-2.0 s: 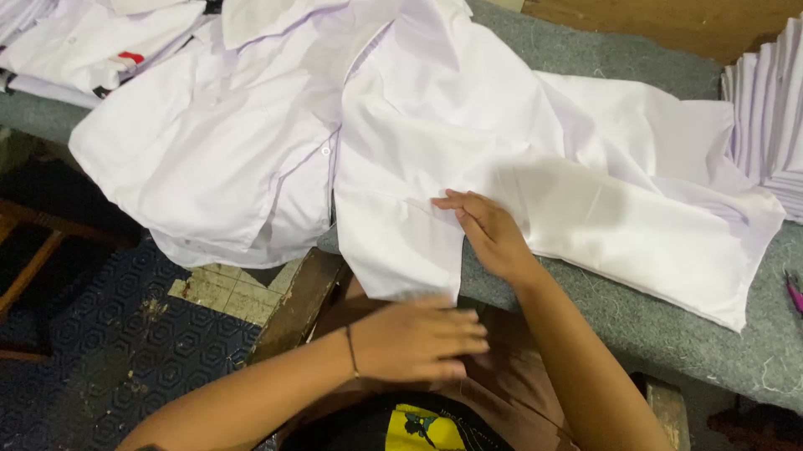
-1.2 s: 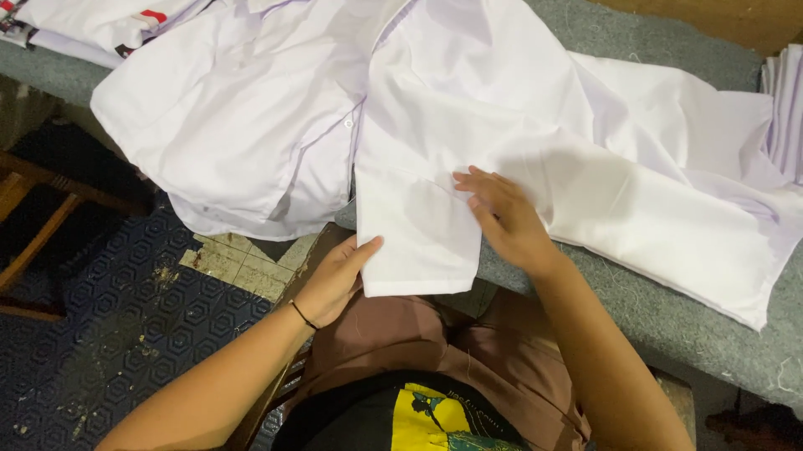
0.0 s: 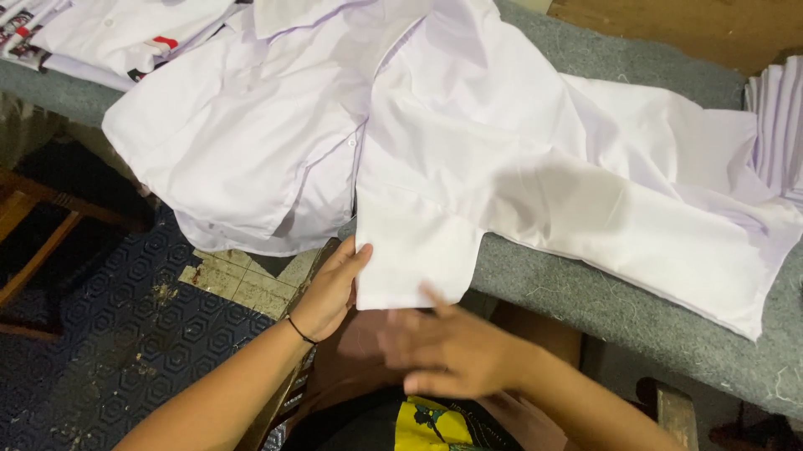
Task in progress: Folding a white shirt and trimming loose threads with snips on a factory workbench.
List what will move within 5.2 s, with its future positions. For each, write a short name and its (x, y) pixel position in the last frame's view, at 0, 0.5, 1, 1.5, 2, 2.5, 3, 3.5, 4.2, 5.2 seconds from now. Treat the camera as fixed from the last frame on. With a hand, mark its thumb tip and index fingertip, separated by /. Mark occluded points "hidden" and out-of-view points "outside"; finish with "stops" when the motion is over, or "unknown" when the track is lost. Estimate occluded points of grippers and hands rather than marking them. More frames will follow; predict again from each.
white short-sleeved shirt: (546, 153) (555, 159) (559, 154) (552, 189) (544, 213) (547, 214) (545, 232) (556, 236) (552, 229) (532, 230)
left hand: (367, 248)/(382, 234) (375, 248)/(389, 239) (368, 250)/(378, 232) (336, 305)/(348, 252) (323, 372)/(310, 350) (373, 192)/(351, 185) (363, 203)/(338, 218) (372, 192)/(336, 212) (356, 184)/(336, 207) (409, 158)/(397, 126)
right hand: (409, 388)/(385, 364) (417, 403)/(387, 366) (626, 288)/(629, 257) (709, 360)/(698, 342) (705, 403)/(687, 391) (762, 342)/(757, 372) (781, 378)/(799, 428) (785, 333)/(777, 372) (776, 264)/(778, 297) outside/(802, 307)

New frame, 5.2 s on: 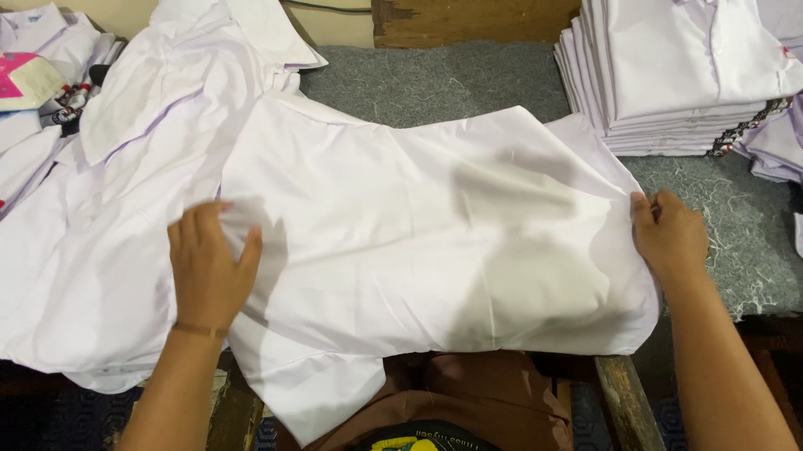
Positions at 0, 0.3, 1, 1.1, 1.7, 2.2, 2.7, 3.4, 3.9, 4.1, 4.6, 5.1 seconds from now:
white short-sleeved shirt: (427, 238) (431, 236) (428, 234) (424, 234) (412, 234) (418, 233) (411, 235) stops
left hand: (253, 231)/(228, 207) (248, 184)/(230, 170) (317, 193)/(317, 173) (367, 218)/(363, 191) (363, 224)/(355, 198) (365, 227)/(356, 200) stops
right hand: (639, 195)/(651, 221) (642, 212)/(657, 218) (577, 234)/(580, 210) (475, 231)/(464, 218) (593, 243)/(587, 219) (422, 260)/(422, 224) (641, 240)/(658, 216) (644, 256)/(654, 237) (645, 215)/(640, 203) (642, 206)/(637, 205) (630, 212)/(630, 214) (643, 236)/(640, 236)

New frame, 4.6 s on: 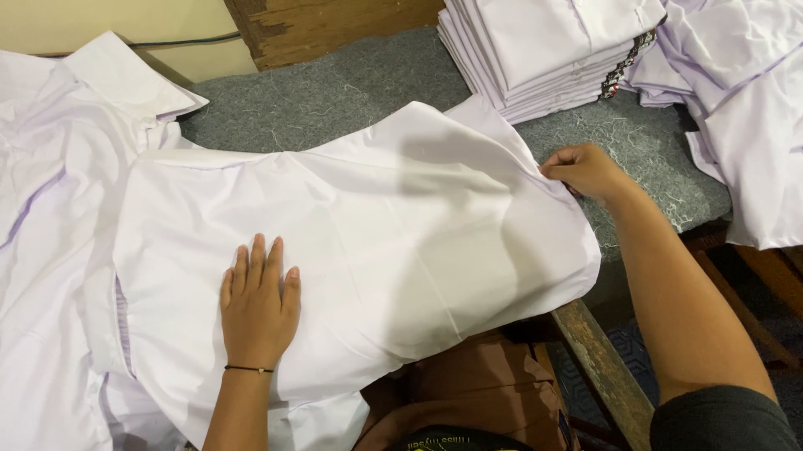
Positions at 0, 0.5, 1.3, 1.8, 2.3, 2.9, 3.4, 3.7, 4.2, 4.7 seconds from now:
white short-sleeved shirt: (345, 258) (344, 258) (345, 258) (344, 260) (341, 259) (347, 259) (354, 269) (360, 269) (361, 272) (391, 298)
left hand: (294, 270)/(278, 246) (293, 271)/(278, 246) (292, 273)/(278, 242) (293, 271)/(278, 246) (292, 272)/(277, 246) (295, 272)/(278, 246) (242, 355)/(239, 316) (179, 399)/(154, 376) (154, 396)/(132, 392) outside
right hand: (545, 173)/(546, 174) (563, 192)/(560, 193) (567, 200)/(563, 202) (558, 188)/(559, 191) (524, 187)/(524, 170) (533, 211)/(532, 179) (560, 222)/(567, 195) (573, 220)/(587, 215) (570, 218)/(597, 242) (614, 261)/(626, 279)

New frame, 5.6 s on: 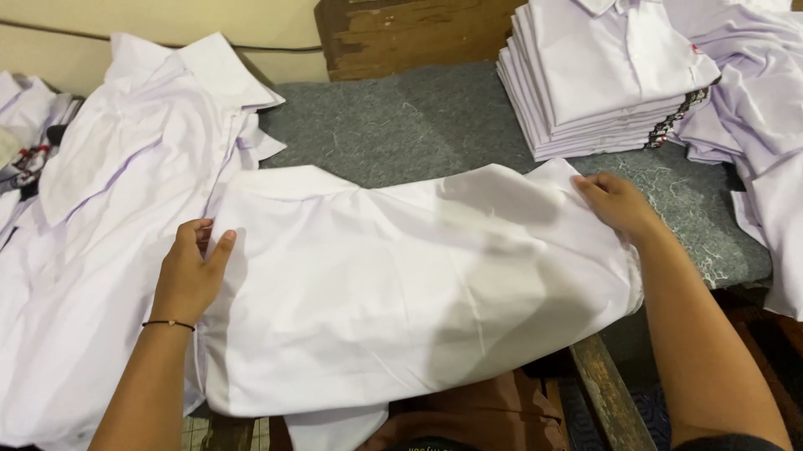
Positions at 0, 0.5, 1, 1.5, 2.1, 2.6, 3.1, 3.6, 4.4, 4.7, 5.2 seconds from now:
white short-sleeved shirt: (414, 294) (411, 276) (414, 276) (417, 276) (418, 278) (418, 270) (418, 271) (411, 272) (402, 282) stops
left hand: (230, 233)/(207, 223) (229, 200)/(216, 223) (238, 202)/(226, 216) (239, 213)/(226, 190) (298, 224)/(292, 195) (343, 189)/(341, 170) (319, 187)/(311, 184) (348, 222)/(346, 194) (381, 250)/(375, 220) stops
right hand: (574, 177)/(577, 197) (580, 155)/(580, 160) (584, 158)/(599, 172) (603, 181)/(606, 167) (592, 162)/(593, 159) (584, 148)/(586, 158) (581, 150)/(587, 159) (549, 175)/(551, 162) (580, 196)/(598, 172) (484, 214)/(486, 194) (552, 203)/(564, 175)

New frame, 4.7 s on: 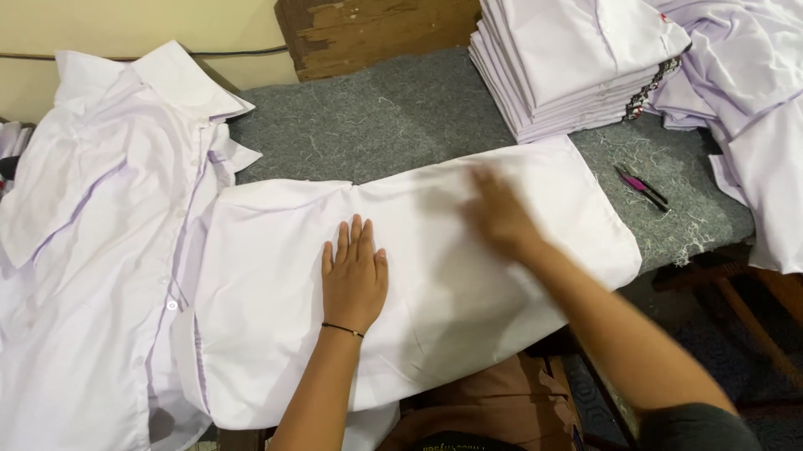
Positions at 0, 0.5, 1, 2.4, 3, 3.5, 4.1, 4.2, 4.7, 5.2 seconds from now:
left hand: (380, 252)/(368, 226) (382, 252)/(369, 226) (382, 252)/(370, 226) (380, 252)/(367, 226) (379, 253)/(368, 227) (407, 286)/(399, 253) (334, 312)/(329, 267) (292, 300)/(279, 257) (308, 315)/(318, 279) (175, 266)/(159, 226)
right hand: (476, 206)/(475, 184) (541, 187)/(549, 157) (452, 247)/(446, 207) (526, 169)/(544, 145) (443, 252)/(439, 217) (545, 221)/(553, 185) (543, 224)/(551, 192) stops

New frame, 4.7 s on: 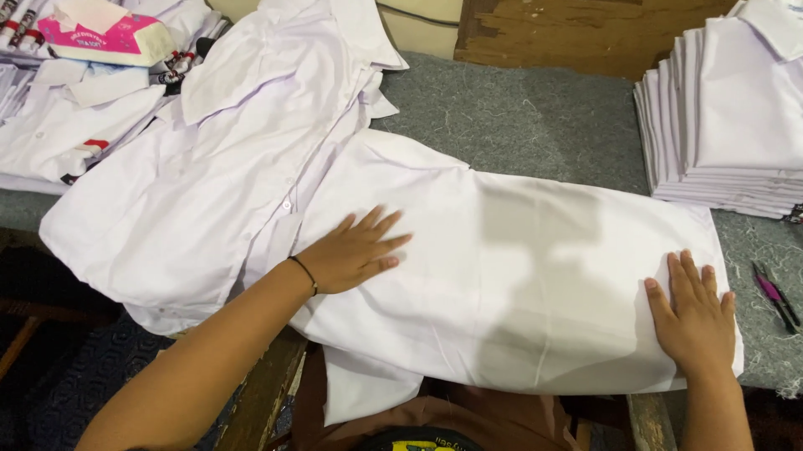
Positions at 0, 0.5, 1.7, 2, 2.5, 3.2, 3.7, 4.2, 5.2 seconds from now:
left hand: (398, 260)/(412, 235) (309, 171)/(310, 133) (287, 201)/(305, 206) (253, 194)/(270, 190) (319, 292)/(318, 284) (308, 268)/(308, 274) (274, 207)/(279, 165) (321, 309)/(324, 293) (259, 185)/(282, 163)

